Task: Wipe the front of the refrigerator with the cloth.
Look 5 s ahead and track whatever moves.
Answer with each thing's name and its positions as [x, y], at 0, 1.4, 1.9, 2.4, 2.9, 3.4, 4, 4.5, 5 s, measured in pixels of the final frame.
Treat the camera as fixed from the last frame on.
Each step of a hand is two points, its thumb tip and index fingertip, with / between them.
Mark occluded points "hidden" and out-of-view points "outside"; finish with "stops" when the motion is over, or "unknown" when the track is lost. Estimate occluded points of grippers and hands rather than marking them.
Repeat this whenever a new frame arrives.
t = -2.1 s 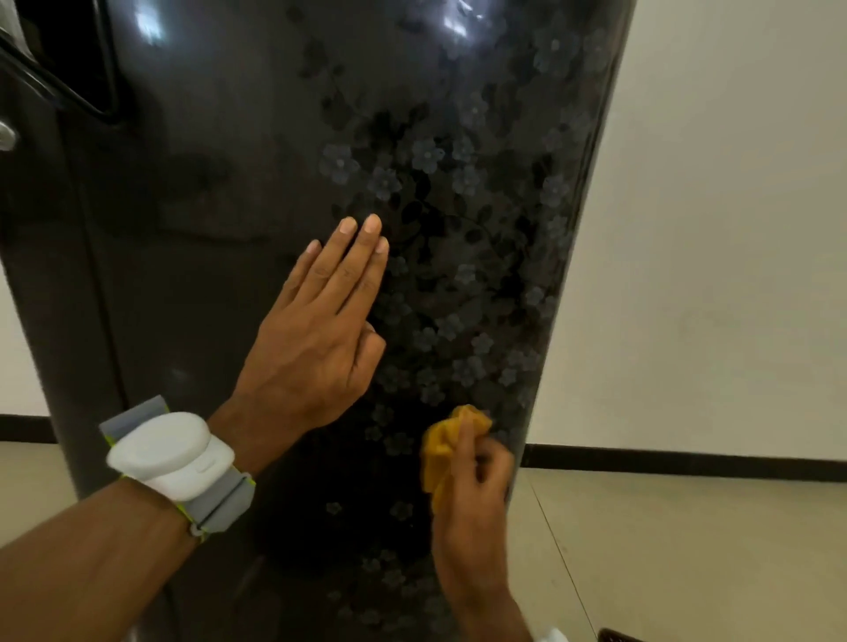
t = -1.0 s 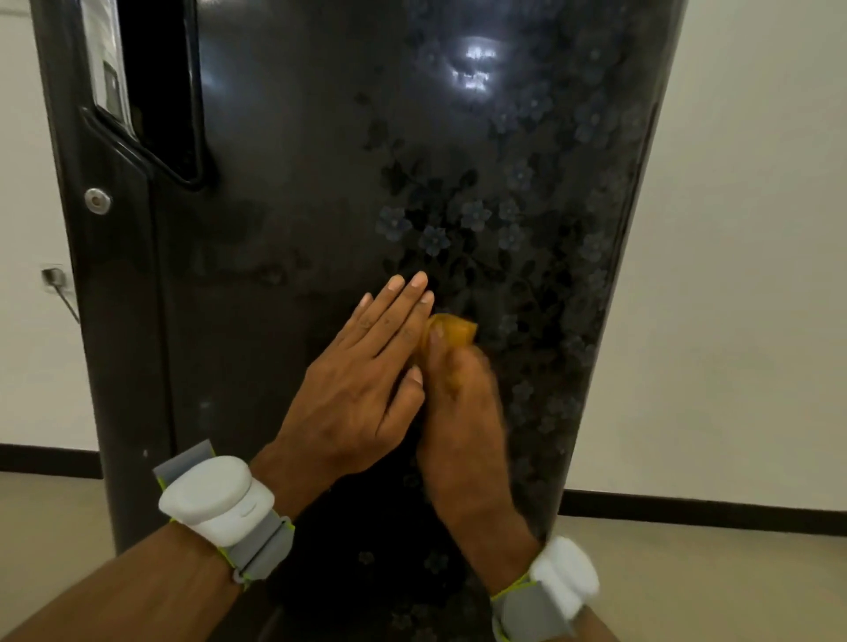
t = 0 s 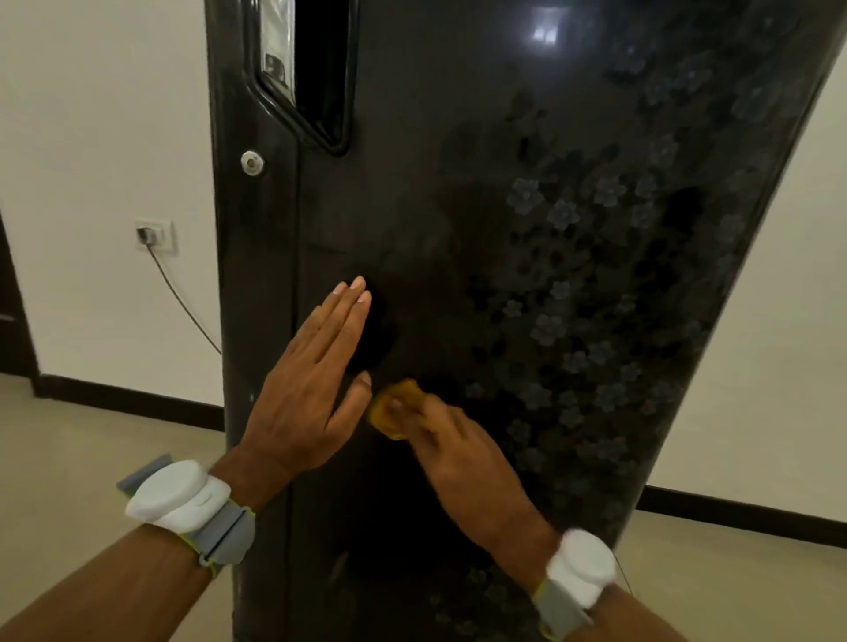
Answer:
yellow cloth: [394, 408] [282, 341] [248, 452] [261, 613] [217, 566] [280, 528] outside [336, 590] [374, 470]
left hand: [362, 373]/[356, 294] [207, 432]/[217, 365] [210, 487]/[224, 431] [211, 553]/[225, 494] [210, 565]/[225, 502] [221, 588]/[232, 519] [247, 615]/[249, 537] [273, 602]/[271, 525] [328, 529]/[330, 451]
right hand: [434, 431]/[405, 400] [315, 378]/[299, 342] [251, 493]/[247, 459] [291, 596]/[275, 575] [232, 603]/[232, 580] [298, 558]/[288, 536] outside [365, 599]/[355, 579] [405, 496]/[389, 474]

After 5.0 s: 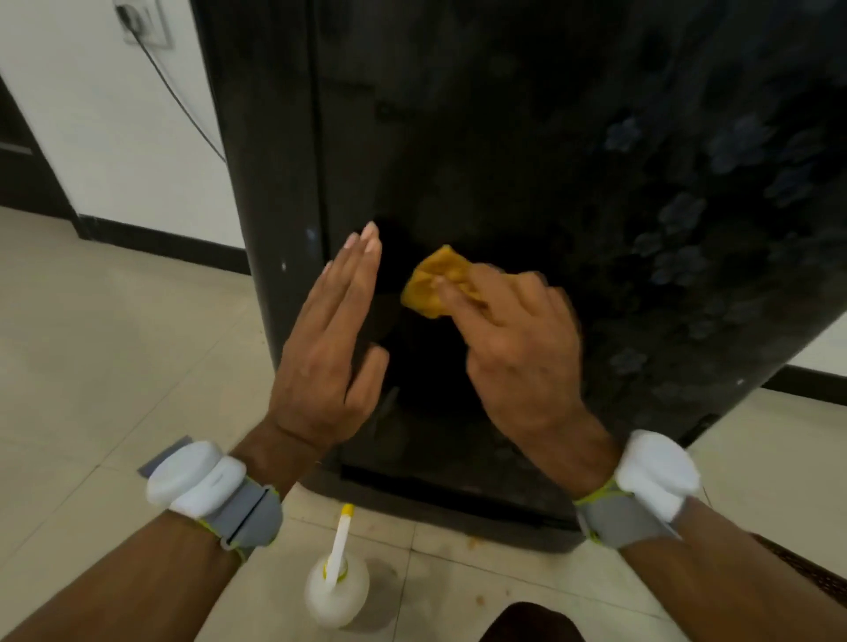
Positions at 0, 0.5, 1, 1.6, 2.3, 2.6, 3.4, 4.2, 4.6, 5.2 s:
yellow cloth: [435, 281] [466, 263] [513, 279] [655, 114] [555, 185] [787, 54] [794, 250] [761, 368] [680, 431] [598, 488]
left hand: [377, 344]/[375, 247] [419, 338]/[428, 238] [429, 293]/[439, 171] [385, 281]/[364, 155] [478, 292]/[506, 179] [542, 302]/[576, 190] [580, 374]/[622, 294] [601, 426]/[642, 359] [596, 447]/[635, 381] [553, 464]/[584, 400]
right hand: [479, 313]/[456, 287] [497, 300]/[484, 273] [546, 305]/[549, 292] [638, 145]/[637, 104] [577, 255]/[554, 201] [718, 191]/[739, 134] [760, 312]/[762, 297] [742, 394]/[744, 385] [706, 446]/[710, 434] [618, 498]/[613, 495]

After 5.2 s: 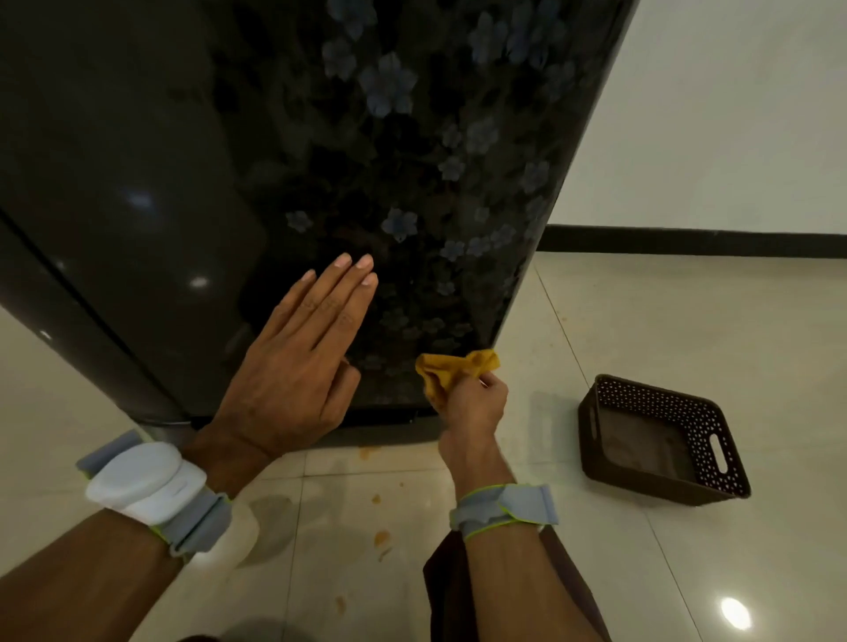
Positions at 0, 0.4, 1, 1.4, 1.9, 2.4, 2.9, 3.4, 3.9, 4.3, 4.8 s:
yellow cloth: [450, 371] [397, 399] [368, 379] [367, 363] [369, 308] [370, 384] [322, 399] [286, 410] [292, 366] [312, 355] [361, 252]
left hand: [343, 353]/[364, 278] [310, 365]/[328, 289] [307, 372]/[325, 302] [279, 365]/[289, 291] [233, 388]/[232, 311] [196, 416]/[196, 341] [154, 425]/[150, 351] [139, 430]/[133, 356] [131, 395]/[114, 306] [199, 365]/[187, 273] [268, 337]/[267, 245]
right hand: [467, 374]/[465, 373] [421, 403]/[419, 389] [395, 368]/[409, 359] [369, 357]/[367, 344] [394, 331]/[373, 302] [365, 404]/[362, 388] [336, 421]/[326, 405] [302, 420]/[278, 403] [319, 370]/[294, 353] [333, 357]/[325, 346] [405, 251]/[384, 232]

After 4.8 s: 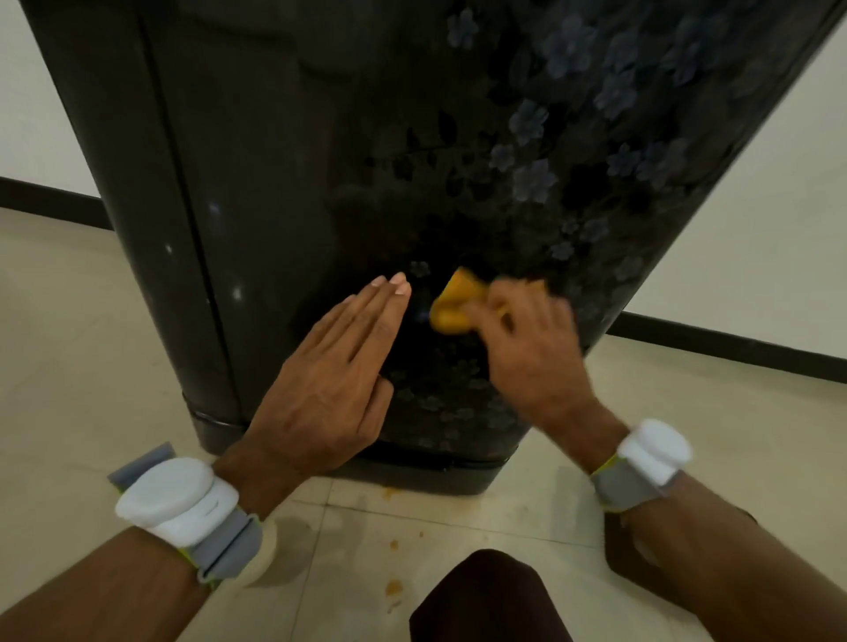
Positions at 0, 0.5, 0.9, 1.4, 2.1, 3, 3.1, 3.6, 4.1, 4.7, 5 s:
yellow cloth: [463, 302] [543, 271] [521, 191] [425, 142] [224, 341] [227, 419] [266, 426] [308, 448] [224, 426] [233, 462] [207, 447]
white spray bottle with yellow nozzle: [259, 552] [259, 552] [259, 552] [259, 552] [259, 552] [259, 552] [259, 552] [269, 528] [172, 553] [149, 572] [155, 561]
left hand: [381, 361]/[397, 283] [400, 364]/[416, 288] [358, 358]/[378, 281] [276, 347]/[285, 268] [200, 408]/[211, 364] [221, 507]/[226, 442] [244, 531]/[238, 444] [263, 509]/[251, 463] [154, 531]/[160, 519] [135, 536]/[146, 518] [149, 531]/[159, 512]
right hand: [505, 308]/[487, 288] [560, 291]/[562, 280] [535, 220]/[539, 205] [411, 213]/[414, 182] [245, 343]/[236, 333] [256, 432]/[249, 416] [285, 441]/[275, 424] [327, 460]/[317, 443] [245, 434]/[245, 424] [273, 476]/[279, 469] [263, 468]/[271, 464]

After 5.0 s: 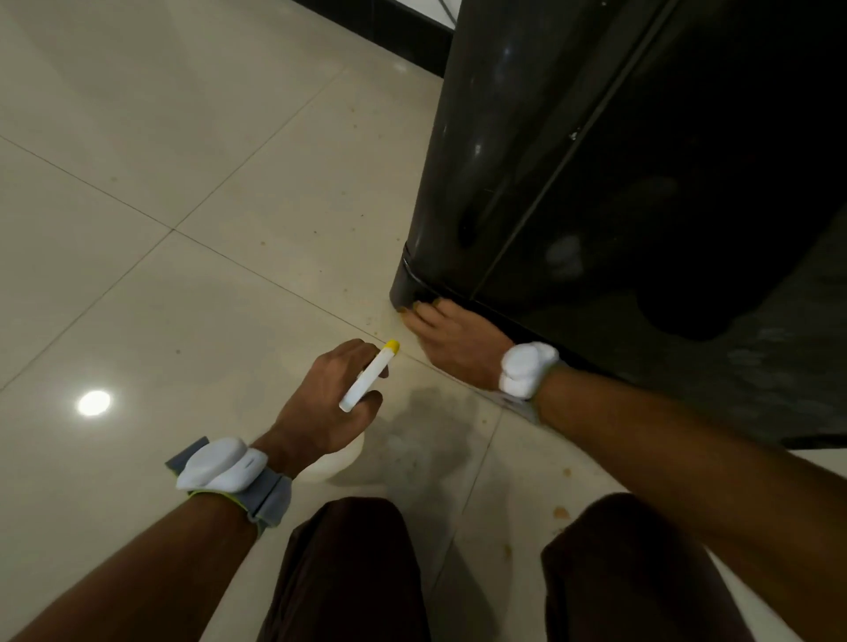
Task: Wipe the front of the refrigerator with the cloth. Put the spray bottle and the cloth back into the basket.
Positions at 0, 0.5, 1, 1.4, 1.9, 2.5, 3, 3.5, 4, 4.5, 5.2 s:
yellow cloth: [408, 311] [544, 388] [546, 389] [526, 379] [640, 418] [739, 463] [737, 451] [642, 441] [692, 480] outside hidden
white spray bottle with yellow nozzle: [352, 406] [428, 426] [443, 435] [503, 456] [604, 475] [629, 475] [646, 489] [616, 482] [657, 506] outside hidden
left hand: [376, 397]/[384, 380] [447, 415]/[442, 414] [470, 425]/[477, 416] [528, 449]/[533, 444] [627, 478]/[640, 474] [656, 475]/[663, 471] [684, 488]/[687, 480] [650, 469]/[668, 467] [687, 491]/[709, 485] outside unknown
right hand: [465, 356]/[466, 350] [566, 412]/[549, 393] [580, 425]/[567, 405] [570, 419]/[560, 407] [640, 424]/[656, 420] [726, 459]/[737, 452] [753, 463]/[738, 439] [656, 444]/[657, 440] [709, 485]/[695, 470] outside unknown

